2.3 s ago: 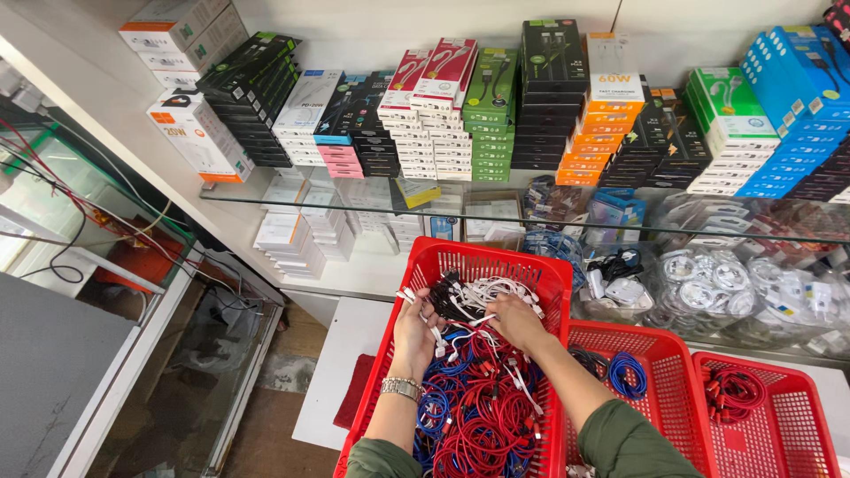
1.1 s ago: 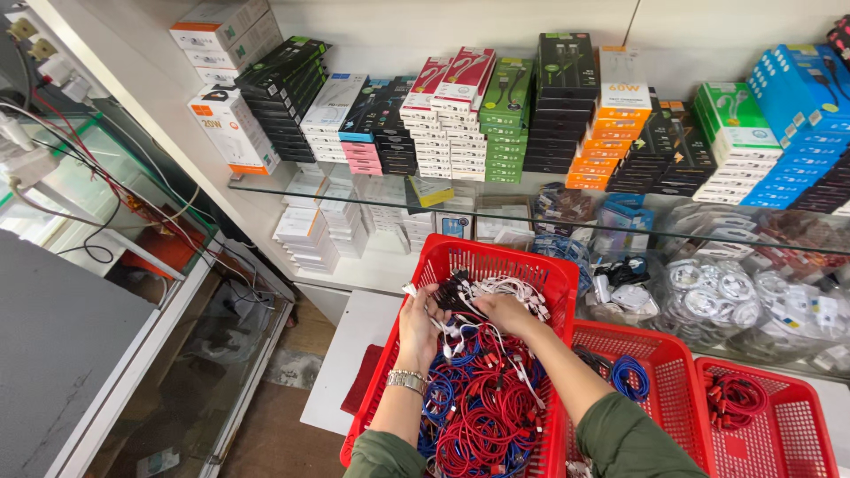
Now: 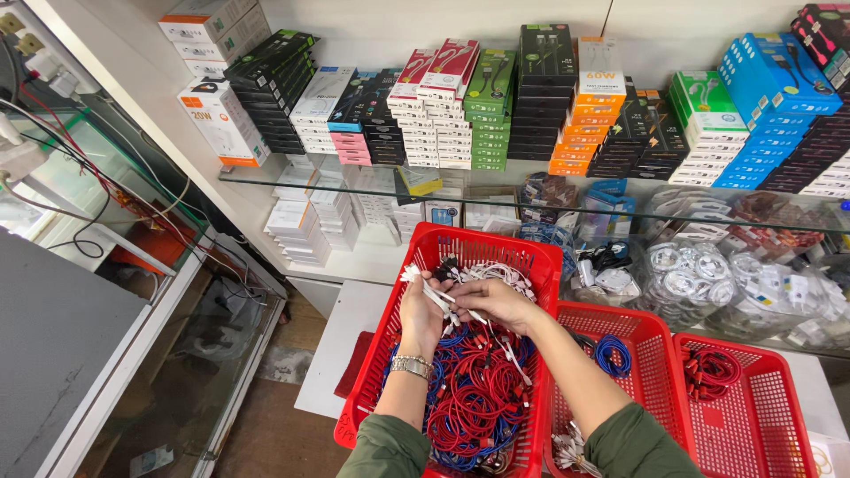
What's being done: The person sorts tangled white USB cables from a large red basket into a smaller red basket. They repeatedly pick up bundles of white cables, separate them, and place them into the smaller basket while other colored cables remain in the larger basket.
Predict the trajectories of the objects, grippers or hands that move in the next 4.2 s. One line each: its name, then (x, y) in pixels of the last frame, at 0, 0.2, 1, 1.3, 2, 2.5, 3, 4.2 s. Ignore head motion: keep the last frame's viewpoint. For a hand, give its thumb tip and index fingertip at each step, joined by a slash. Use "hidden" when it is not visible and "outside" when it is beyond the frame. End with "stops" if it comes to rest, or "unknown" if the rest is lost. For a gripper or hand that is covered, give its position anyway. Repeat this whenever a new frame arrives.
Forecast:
bundle of short white USB cables: (433, 295) (413, 302) (444, 306) (463, 292) (469, 307) (441, 303) (449, 304) (430, 307)
left hand: (414, 275)/(427, 276) (398, 281)/(409, 281) (439, 286)/(449, 283) (452, 276)/(471, 270) (470, 288)/(484, 293) (442, 280)/(447, 287) (444, 285)/(453, 286) (426, 284)/(436, 285)
right hand: (460, 301)/(452, 299) (498, 280)/(493, 277) (487, 272)/(489, 273) (488, 306)/(487, 304) (476, 280)/(479, 276) (491, 292)/(488, 286) (490, 263)/(490, 262) (487, 270)/(490, 270)

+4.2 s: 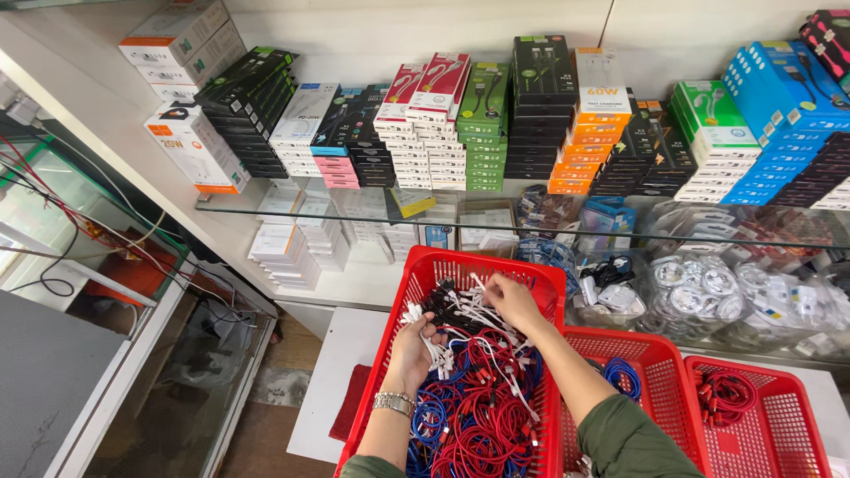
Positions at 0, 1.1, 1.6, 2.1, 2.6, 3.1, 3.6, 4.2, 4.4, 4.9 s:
bundle of short white USB cables: (428, 340) (444, 335) (449, 340) (452, 341) (474, 347) (478, 344) (463, 338) (461, 344) (462, 343) (465, 335)
left hand: (423, 315)/(433, 316) (441, 311)/(450, 310) (441, 315)/(450, 312) (448, 313)/(458, 317) (468, 325)/(482, 323) (478, 325)/(491, 328) (458, 315)/(473, 318) (451, 313)/(463, 315) (453, 315)/(464, 320) (465, 317)/(478, 314)
right hand: (486, 295)/(490, 295) (505, 297)/(501, 295) (516, 320)/(518, 316) (497, 304)/(498, 282) (481, 331)/(477, 316) (486, 309)/(485, 304) (484, 320)/(479, 299) (481, 356)/(487, 345) (468, 359)/(476, 350) (485, 323)/(492, 318)

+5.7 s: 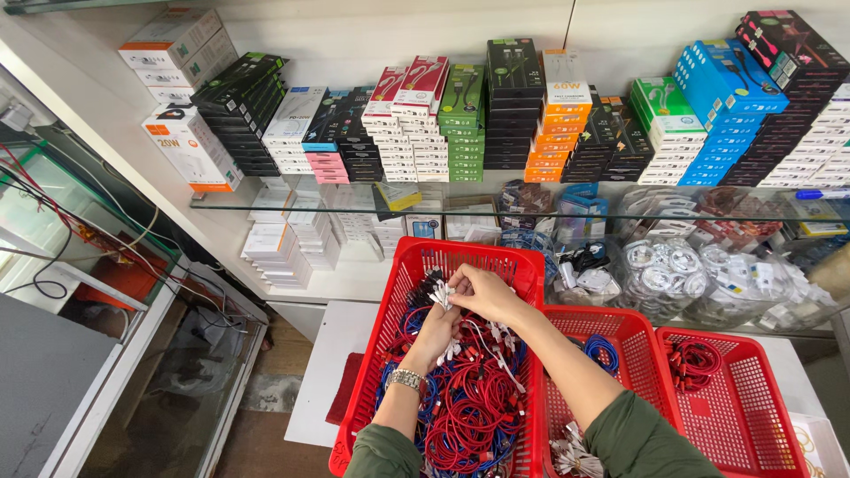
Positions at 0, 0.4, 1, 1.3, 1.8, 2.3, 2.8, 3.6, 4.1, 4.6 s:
bundle of short white USB cables: (445, 317) (442, 316) (437, 326) (444, 328) (437, 325) (410, 327) (429, 320) (427, 322) (423, 326) (418, 328)
left hand: (457, 306)/(462, 306) (455, 303)/(457, 308) (437, 303)/(445, 311) (437, 297)/(446, 303) (432, 305)/(435, 299) (402, 299)/(409, 298) (422, 295)/(437, 297) (434, 303)/(447, 301) (421, 299)/(428, 305) (412, 303)/(419, 308)
right hand: (449, 297)/(454, 287) (448, 294)/(455, 285) (485, 314)/(494, 303) (471, 290)/(466, 274) (449, 291)/(442, 272) (440, 338)/(419, 327) (430, 300)/(415, 288) (423, 305)/(421, 293) (475, 288)/(477, 287) (465, 298)/(469, 293)

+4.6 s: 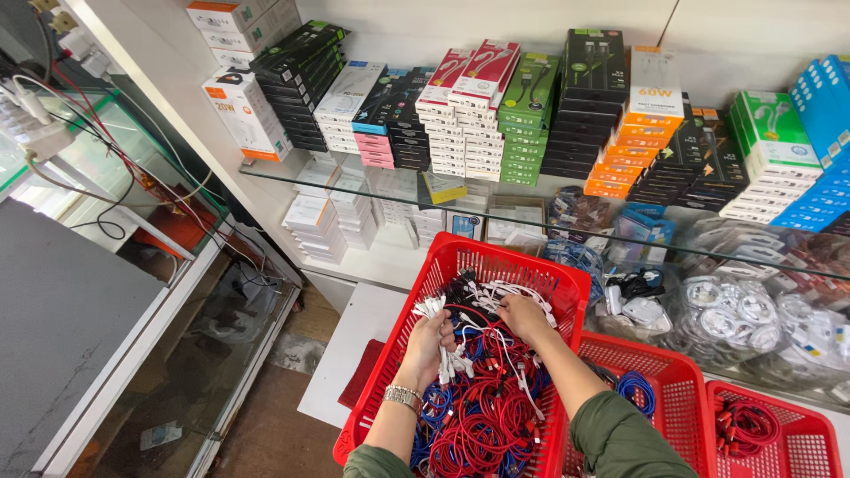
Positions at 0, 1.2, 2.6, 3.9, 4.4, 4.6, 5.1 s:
bundle of short white USB cables: (442, 339) (453, 337) (464, 336) (463, 333) (456, 334) (448, 328) (445, 339)
left hand: (441, 311)/(447, 317) (445, 312)/(462, 318) (454, 308)/(465, 313) (457, 307)/(475, 309) (451, 305)/(467, 308) (430, 305)/(442, 308) (431, 308)/(442, 313)
right hand: (497, 311)/(503, 306) (460, 323)/(462, 329) (531, 309)/(537, 304) (475, 314)/(471, 310) (464, 336)/(465, 329) (504, 309)/(502, 306) (516, 309)/(519, 310)

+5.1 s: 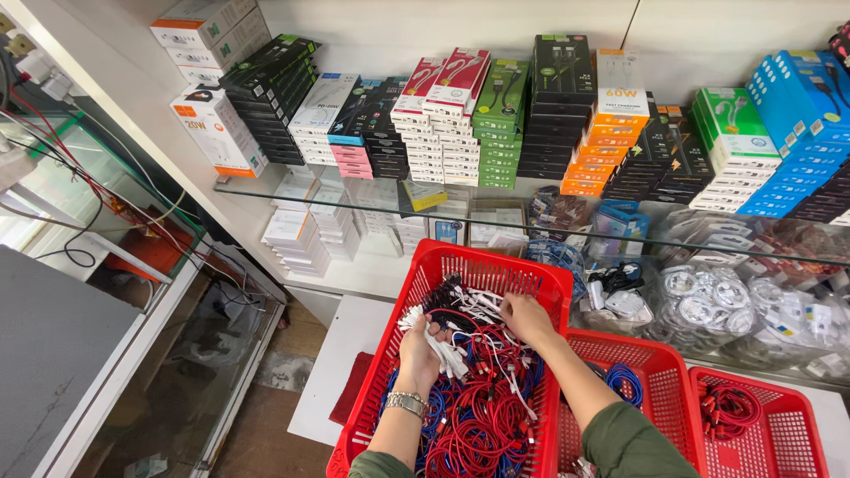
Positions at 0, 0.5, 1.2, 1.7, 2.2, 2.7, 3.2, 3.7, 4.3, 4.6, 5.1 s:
bundle of short white USB cables: (434, 345) (450, 340) (436, 346) (441, 340) (443, 350) (446, 354) (446, 345) (461, 338) (474, 342) (477, 344) (485, 346)
left hand: (419, 315)/(430, 320) (436, 315)/(455, 314) (422, 320)/(430, 323) (425, 310)/(437, 312) (444, 326)/(453, 329) (447, 324)/(454, 332) (444, 315)/(451, 322) (461, 310)/(466, 324) (489, 325)/(489, 337) (480, 312)/(491, 320) (485, 317)/(490, 321)
right hand: (502, 310)/(505, 311) (456, 337)/(457, 340) (511, 323)/(512, 316) (457, 329)/(452, 325) (442, 328)/(454, 296) (506, 310)/(509, 306) (500, 295)/(500, 295) (466, 336)/(464, 341) (469, 324)/(470, 285) (487, 301)/(487, 286) (495, 332)/(496, 335)

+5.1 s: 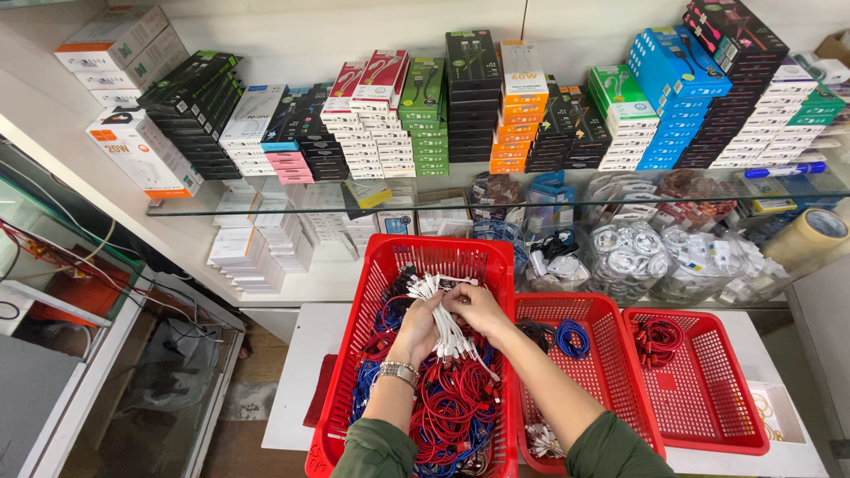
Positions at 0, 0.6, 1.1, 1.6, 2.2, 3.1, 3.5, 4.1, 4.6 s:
bundle of short white USB cables: (441, 317) (443, 317) (441, 326) (431, 321) (427, 319) (429, 319) (438, 322) (437, 315) (460, 333)
left hand: (437, 292)/(442, 295) (431, 292)/(449, 293) (425, 302)/(441, 301) (420, 296)/(436, 293) (419, 294)/(433, 300) (425, 296)/(438, 296) (423, 296)/(438, 300) (425, 294)/(449, 290) (464, 304)/(472, 311)
right hand: (447, 302)/(449, 305) (449, 300)/(449, 302) (442, 309)/(444, 308) (434, 296)/(434, 295) (442, 295)/(437, 297) (442, 315)/(443, 308) (446, 327)/(449, 320) (436, 303)/(442, 300) (447, 298)/(451, 268)

